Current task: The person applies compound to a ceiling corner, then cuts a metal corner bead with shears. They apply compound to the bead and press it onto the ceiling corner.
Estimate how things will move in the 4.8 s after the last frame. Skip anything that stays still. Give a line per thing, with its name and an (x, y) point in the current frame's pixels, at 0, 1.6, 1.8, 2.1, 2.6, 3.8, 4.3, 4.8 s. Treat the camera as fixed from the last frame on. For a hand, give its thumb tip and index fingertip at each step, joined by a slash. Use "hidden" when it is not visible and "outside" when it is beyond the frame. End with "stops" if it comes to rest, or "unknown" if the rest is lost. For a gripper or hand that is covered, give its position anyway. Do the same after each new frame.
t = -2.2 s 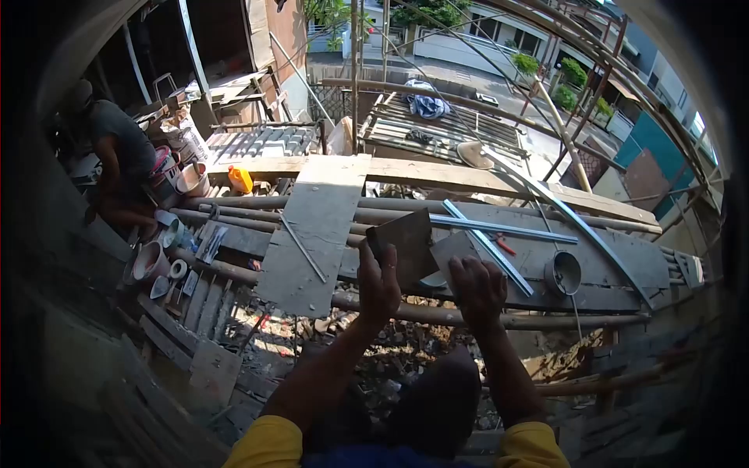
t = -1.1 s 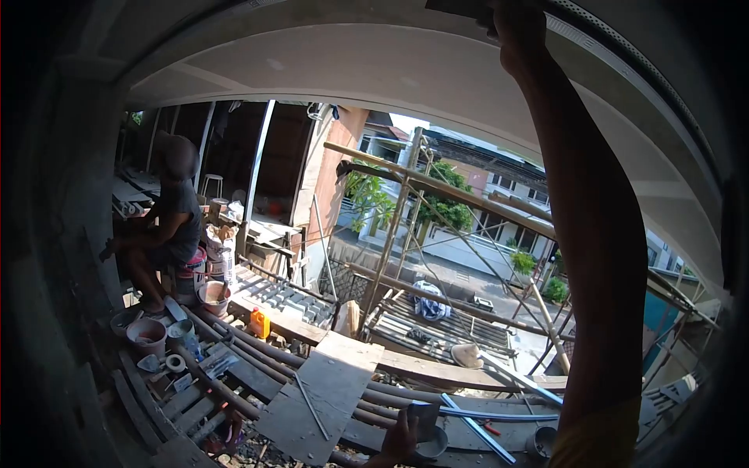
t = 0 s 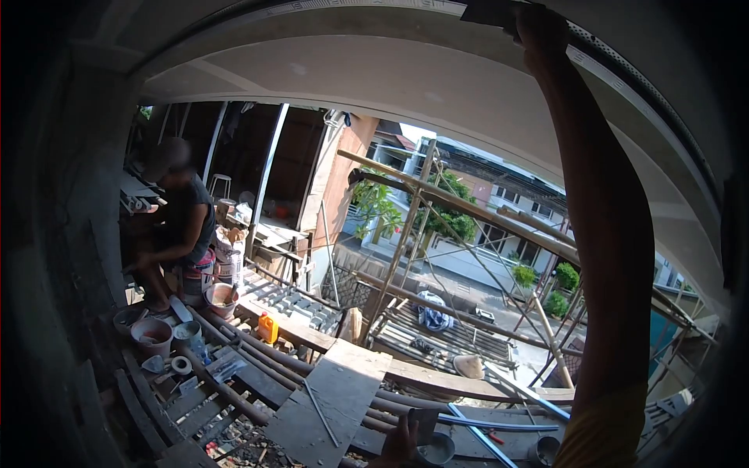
wide steel scraper with black grip: (423, 425) (425, 425) (424, 426) (431, 429) (437, 433) (445, 428) (448, 421) (452, 427)
narrow steel scraper: (489, 13) (472, 13) (495, 18) (548, 36) (614, 76) (655, 294) (539, 370) (634, 118)
left hand: (417, 425)/(409, 416) (420, 424)/(410, 416) (420, 425)/(412, 416) (427, 429)/(418, 420) (433, 435)/(427, 425) (439, 424)/(434, 421) (442, 417)/(444, 410) (443, 423)/(442, 418)
right hand: (515, 6)/(514, 8) (497, 13)/(503, 23) (523, 17)/(522, 21) (573, 36)/(568, 39) (631, 75)/(627, 78) (667, 293)/(666, 288) (549, 367)/(551, 364) (640, 142)/(638, 127)

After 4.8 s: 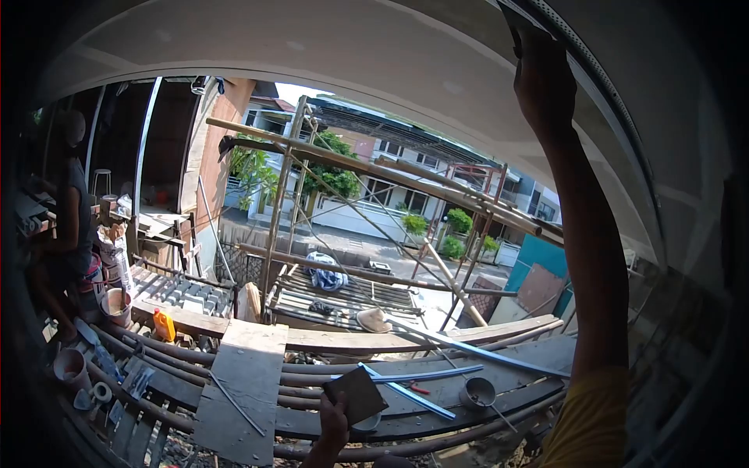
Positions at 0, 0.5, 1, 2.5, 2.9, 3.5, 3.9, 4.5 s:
wide steel scraper with black grip: (356, 395) (378, 403) stops
narrow steel scraper: (518, 26) outside outside outside outside outside outside (533, 19)
left hand: (344, 393)/(342, 387) (367, 401)/(361, 396) stops
right hand: (527, 52)/(524, 34) (509, 11)/outside (499, 8)/outside outside outside outside outside (537, 37)/(535, 16)

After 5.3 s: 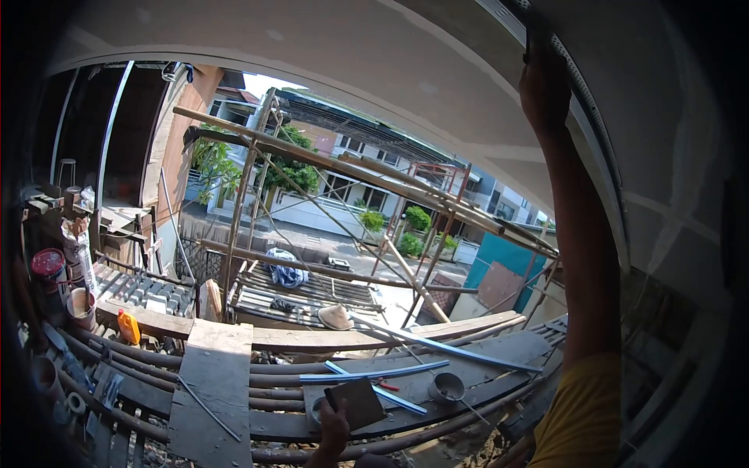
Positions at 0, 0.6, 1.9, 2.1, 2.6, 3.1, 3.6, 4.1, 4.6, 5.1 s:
wide steel scraper with black grip: (356, 402) (358, 404) (359, 404) (359, 405) (357, 405) (343, 397) stops
narrow steel scraper: (534, 39) (553, 66) (565, 85) (567, 82) (529, 49) (265, 150) outside outside outside outside
left hand: (345, 399)/(339, 395) (348, 400)/(342, 395) (350, 402)/(342, 396) (350, 402)/(340, 396) (347, 400)/(339, 396) (331, 395)/(329, 392) (334, 397)/(330, 394) (325, 395)/(321, 392) stops
right hand: (533, 57)/(535, 33) (550, 82)/(554, 58) (562, 102)/(566, 77) (565, 103)/(569, 79) (529, 66)/(535, 39) (309, 178)/(272, 152) outside outside outside outside

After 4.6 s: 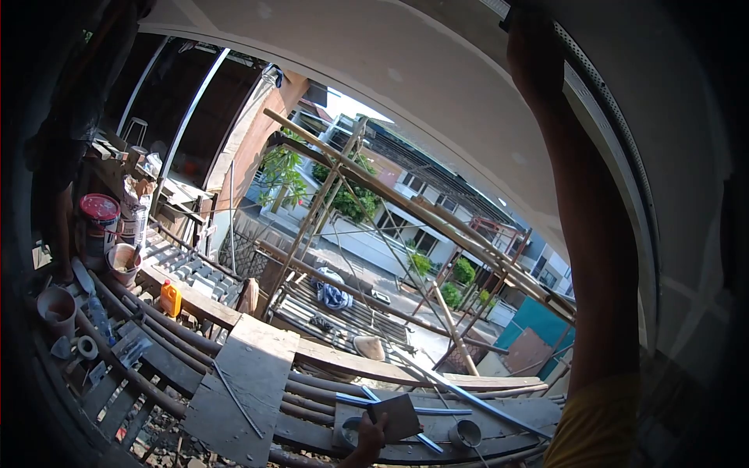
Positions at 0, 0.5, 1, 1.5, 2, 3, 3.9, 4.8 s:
wide steel scraper with black grip: (394, 418) (394, 419) (377, 409) (400, 402) (364, 452) outside outside (421, 456)
narrow steel scraper: (510, 18) (495, 42) (384, 351) (454, 414) outside outside outside (460, 445)
small blue-green bowl of compound: (350, 432) (350, 432) (350, 432) (350, 432) (365, 432) (432, 456) stops
left hand: (387, 413)/(380, 411) (385, 415)/(379, 413) (365, 404)/(373, 401) (391, 396)/(397, 396) (365, 440)/(357, 445) outside/(433, 467) (412, 467)/outside (415, 456)/(414, 459)
right hand: (524, 26)/(527, 17) (495, 58)/(497, 48) (406, 369)/(394, 357) (461, 421)/(457, 412) outside outside (425, 464)/(424, 465) (460, 450)/(457, 444)

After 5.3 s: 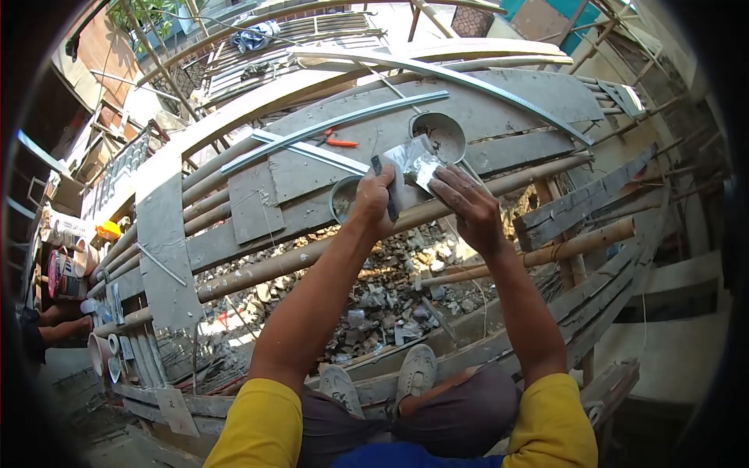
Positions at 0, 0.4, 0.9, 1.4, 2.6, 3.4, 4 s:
wide steel scraper with black grip: (400, 173) (437, 166) (485, 153) (488, 153) (427, 186) (515, 174) (516, 179)
narrow steel scraper: (428, 173) (472, 171) (595, 209) (547, 173) (466, 183) (508, 200) (589, 169)
left hand: (390, 161)/(408, 166) (427, 155)/(441, 155) (455, 137)/(462, 137) (460, 127)/(470, 130) (411, 177)/(414, 181) (500, 192)/(508, 174) (503, 164)/(507, 171)
right hand: (452, 197)/(435, 180) (501, 202)/(482, 178) (619, 217)/(611, 212) (560, 176)/(559, 175) (483, 200)/(479, 188) (519, 193)/(500, 189) (592, 191)/(595, 169)

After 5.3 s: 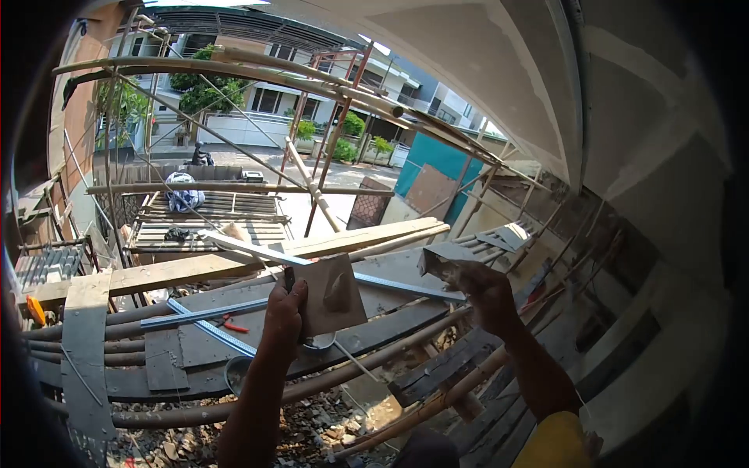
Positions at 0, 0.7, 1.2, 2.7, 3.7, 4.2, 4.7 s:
wide steel scraper with black grip: (326, 295) (356, 309) (352, 314) (316, 292) (324, 296) (329, 302) (343, 309)
narrow steel scraper: (438, 266) hidden hidden (405, 239) hidden hidden hidden
left hand: (300, 280)/(309, 271) (328, 294)/(335, 293) (327, 299)/(333, 299) (284, 277)/(294, 257) (293, 283)/(299, 270) (298, 290)/(302, 274) (313, 294)/(318, 283)

